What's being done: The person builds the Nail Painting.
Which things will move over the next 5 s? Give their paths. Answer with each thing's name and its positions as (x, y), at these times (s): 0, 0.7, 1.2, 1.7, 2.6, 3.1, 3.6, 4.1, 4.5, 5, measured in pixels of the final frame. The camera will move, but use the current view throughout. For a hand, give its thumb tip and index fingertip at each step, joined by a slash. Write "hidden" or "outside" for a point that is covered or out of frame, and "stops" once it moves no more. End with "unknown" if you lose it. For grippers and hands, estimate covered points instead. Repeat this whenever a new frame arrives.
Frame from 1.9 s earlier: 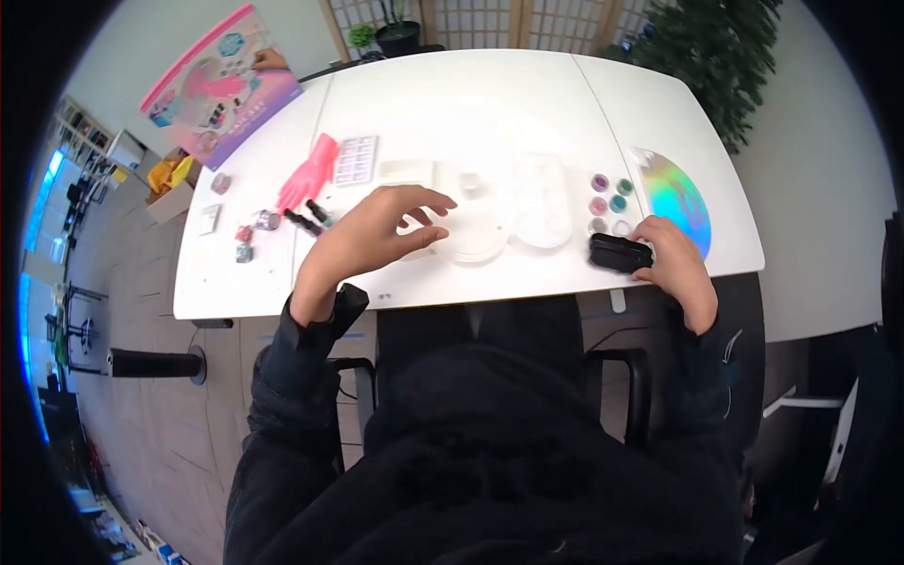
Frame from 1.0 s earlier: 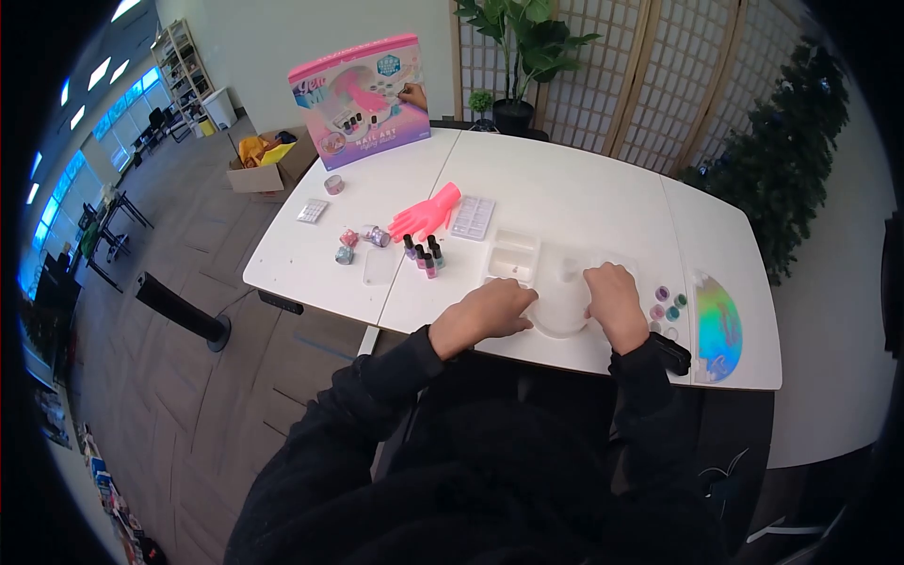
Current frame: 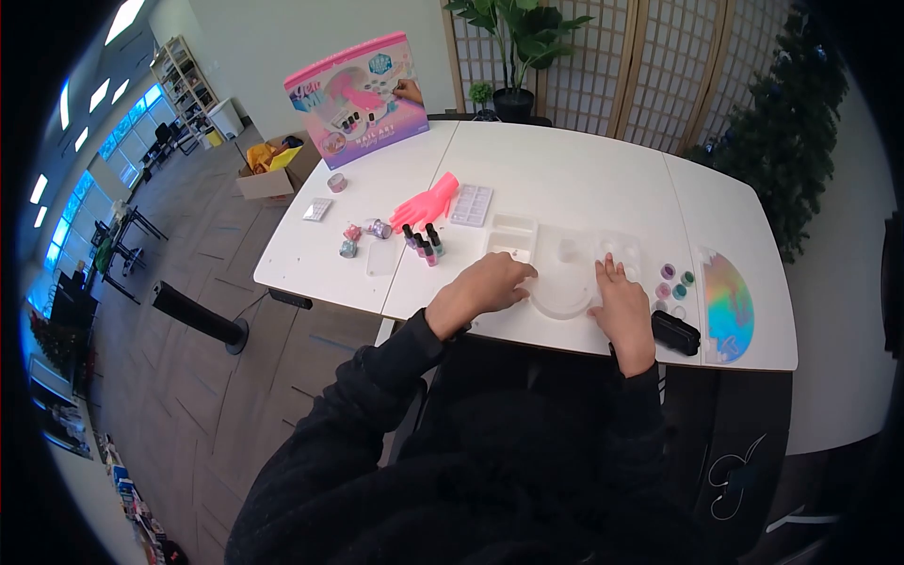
holographic semicircle backdrop: (727, 305) (727, 305) (727, 305) (727, 305) (727, 305) (727, 305) (724, 296) (720, 290) (717, 287) (696, 199)
left hand: (521, 292)/(532, 272) (518, 274)/(527, 265) (515, 260)/(518, 253) (509, 259)/(513, 252) (473, 211)/(477, 200) (530, 266)/(539, 231) (547, 267)/(563, 211) (554, 261)/(571, 201) (545, 253)/(563, 196) (559, 207)/(564, 143)
right hand: (596, 309)/(600, 260) (589, 309)/(600, 258) (590, 309)/(601, 259) (588, 307)/(600, 259) (587, 306)/(601, 258) (634, 278)/(643, 253) (703, 315)/(741, 319) (692, 301)/(744, 306) (710, 299)/(744, 304) (738, 216)/(743, 193)

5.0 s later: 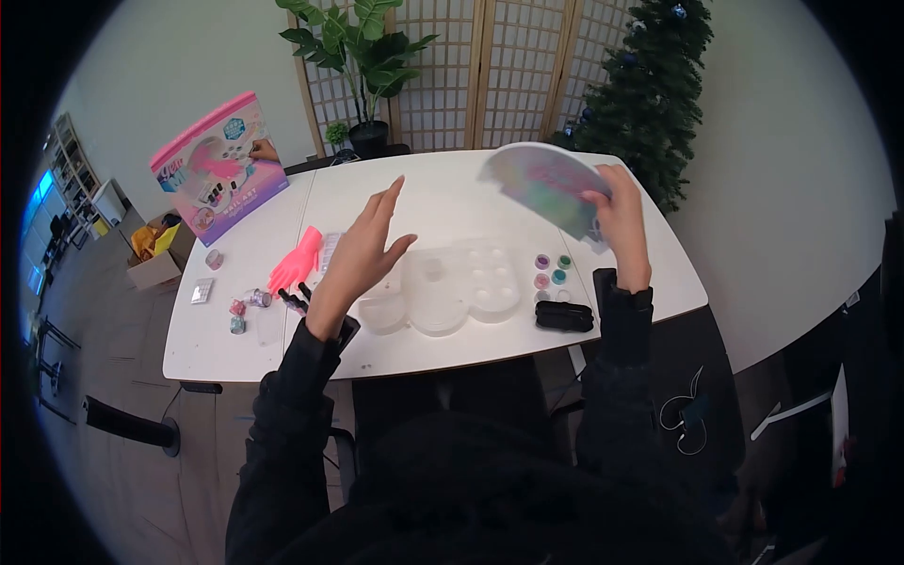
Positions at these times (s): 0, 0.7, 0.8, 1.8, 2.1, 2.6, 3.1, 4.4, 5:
holographic semicircle backdrop: (548, 188) (431, 214) (433, 216) (433, 222) stops
pink practice hand: (298, 261) (298, 261) (298, 261) (298, 261) (298, 261) (298, 261) (298, 261) (418, 279) (436, 282)
left hand: (411, 236)/(403, 174) (387, 212)/(387, 205) (391, 214)/(392, 210) (375, 256)/(368, 243) (381, 249)/(373, 239) (371, 252)/(363, 249) (326, 236)/(323, 213) (434, 317)/(436, 266) (463, 283)/(452, 267)
right hand: (596, 191)/(595, 168) (491, 212)/(491, 204) (497, 214)/(500, 210) (488, 231)/(494, 214) (488, 231)/(493, 220) (487, 249)/(501, 226) (490, 324)/(477, 277) (487, 320)/(476, 274) (487, 319)/(478, 269)

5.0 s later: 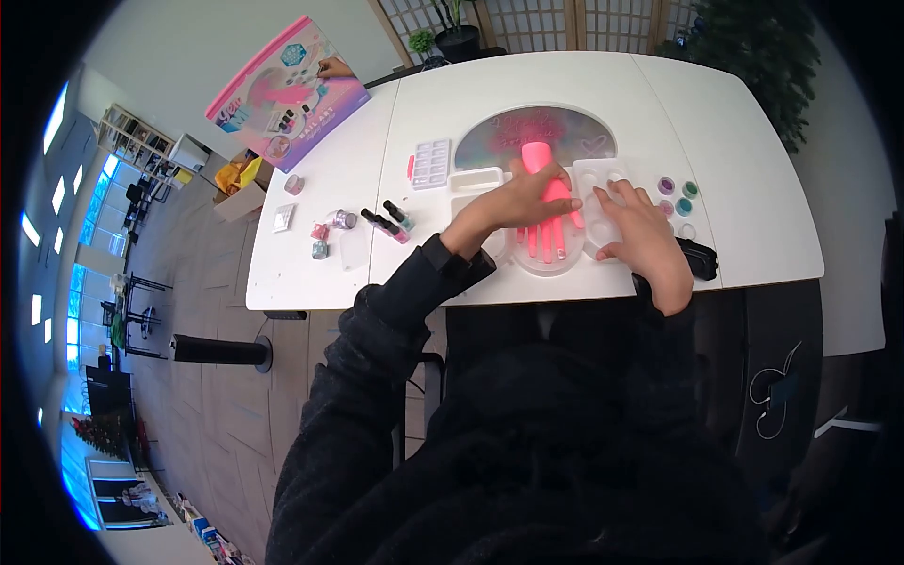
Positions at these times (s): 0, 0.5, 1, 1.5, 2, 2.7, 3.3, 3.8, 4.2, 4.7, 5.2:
clear case of nail tips: (431, 162) (431, 162) (431, 162) (431, 162) (436, 162) (420, 125) (469, 154) stops
small pink nail file: (411, 167) (411, 167) (411, 167) (411, 167) (411, 167) (411, 167) hidden hidden hidden hidden (447, 154)
left hand: (578, 205)/(564, 184) (574, 212)/(570, 184) (542, 215)/(550, 173) (494, 165)/(501, 148) (431, 179)/(433, 144) (396, 114)/(389, 100) (442, 137)/(442, 127) (442, 126)/(435, 123) (422, 163)/(419, 157) (432, 172)/(425, 166) (450, 163)/(442, 158)

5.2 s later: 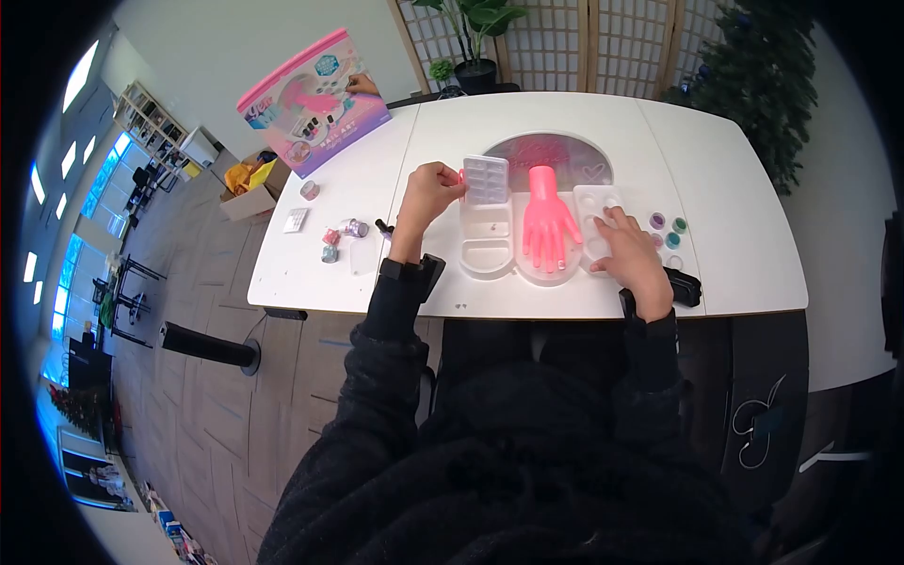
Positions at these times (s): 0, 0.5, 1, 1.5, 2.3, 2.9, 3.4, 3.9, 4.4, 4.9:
small pink nail file: (460, 177) (458, 182) (472, 185) (494, 200) hidden hidden hidden hidden hidden hidden
left hand: (462, 185)/(455, 180) (466, 186)/(456, 187) (472, 184)/(472, 176) (476, 196)/(481, 190) (484, 218)/(488, 200) (451, 217)/(451, 202) (474, 207)/(470, 190) (463, 203)/(460, 192) (420, 195)/(422, 189) (390, 221)/(388, 210)
right hand: (597, 268)/(596, 218) (593, 267)/(595, 221) (597, 269)/(598, 219) (594, 267)/(596, 223) (593, 266)/(595, 222) (597, 267)/(595, 220) (594, 265)/(596, 216) (596, 267)/(596, 220) (595, 265)/(597, 218) (581, 230)/(588, 206)

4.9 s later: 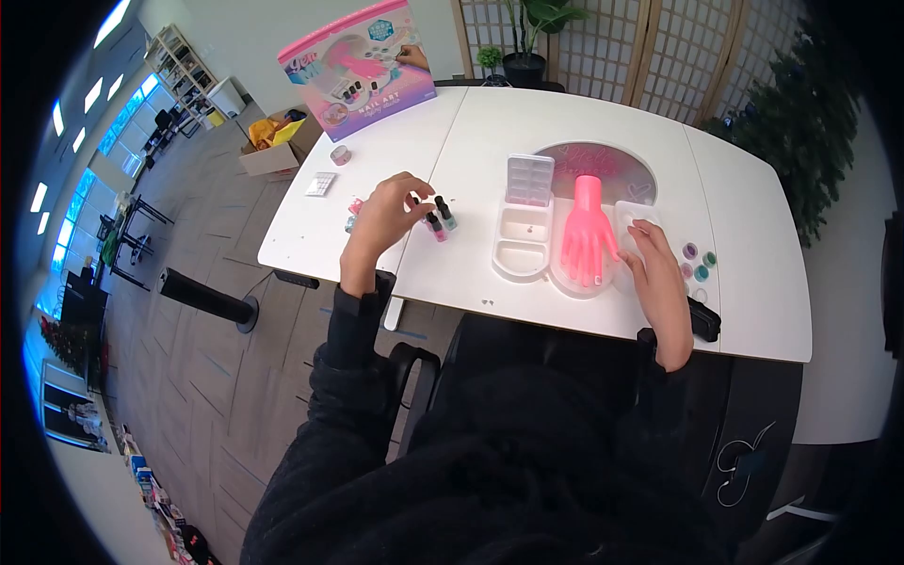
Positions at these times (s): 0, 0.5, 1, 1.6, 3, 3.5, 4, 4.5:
small jar of purple beads: (389, 203) (389, 203) (389, 203) (389, 203) (402, 189) (502, 200) (614, 254) (624, 254)
small jar of pink beads: (356, 206) (356, 206) (357, 205) (358, 205) hidden hidden hidden (597, 237)
small jar of teal beads: (350, 223) (350, 223) hidden hidden hidden hidden hidden (572, 237)
left hand: (428, 203)/(428, 191) (422, 206)/(422, 192) (386, 222)/(381, 201) (358, 213)/(354, 186) (406, 203)/(407, 174) (489, 210)/(509, 172) (580, 259)/(606, 216) (580, 250)/(594, 223)
right hand: (624, 249)/(633, 226) (637, 252)/(643, 223) (639, 258)/(651, 234) (636, 264)/(650, 237) (643, 269)/(647, 247) (602, 267)/(608, 226) (593, 260)/(607, 207) (595, 257)/(605, 219)

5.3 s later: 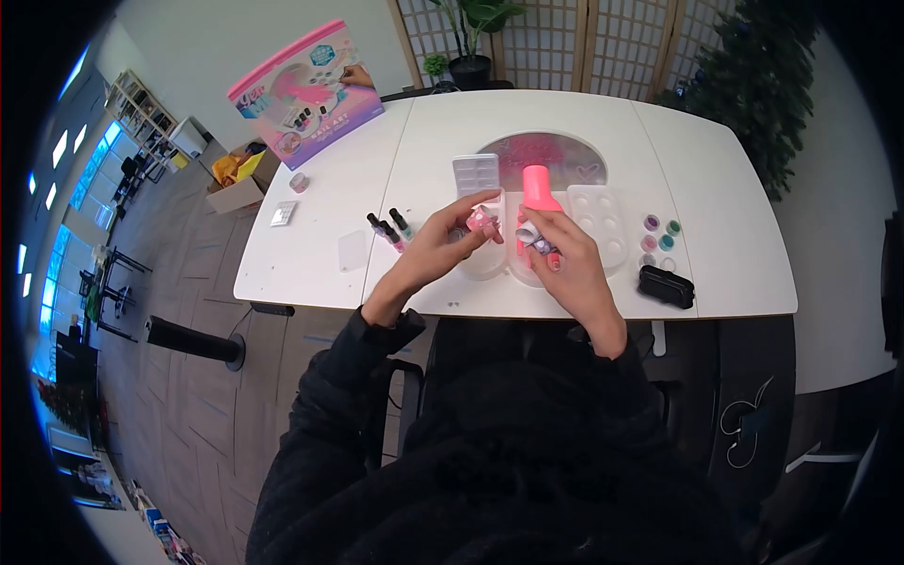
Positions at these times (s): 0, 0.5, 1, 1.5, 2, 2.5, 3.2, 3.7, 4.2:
small jar of purple beads: (542, 243) (521, 249) (527, 243) (536, 238) (517, 231) (496, 221) hidden hidden (490, 224)
small jar of pink beads: (482, 219) (477, 231) (472, 223) (456, 213) (466, 221) (469, 219) (494, 229) (525, 241) (538, 229)
small jar of teal beads: (460, 232) hidden hidden hidden hidden hidden hidden (488, 244) (439, 211)
left hand: (496, 227)/(502, 200) (506, 234)/(499, 229) (496, 237)/(493, 219) (464, 220)/(463, 205) (482, 229)/(481, 210) (488, 230)/(489, 213) (499, 236)/(516, 197) (505, 251)/(516, 198) (445, 208)/(447, 197)
right hand: (530, 247)/(521, 206) (508, 254)/(500, 217) (513, 253)/(512, 209) (524, 247)/(529, 225) (517, 243)/(519, 216) (516, 243)/(516, 210) (507, 242)/(509, 205) (518, 249)/(515, 224) (532, 235)/(535, 213)

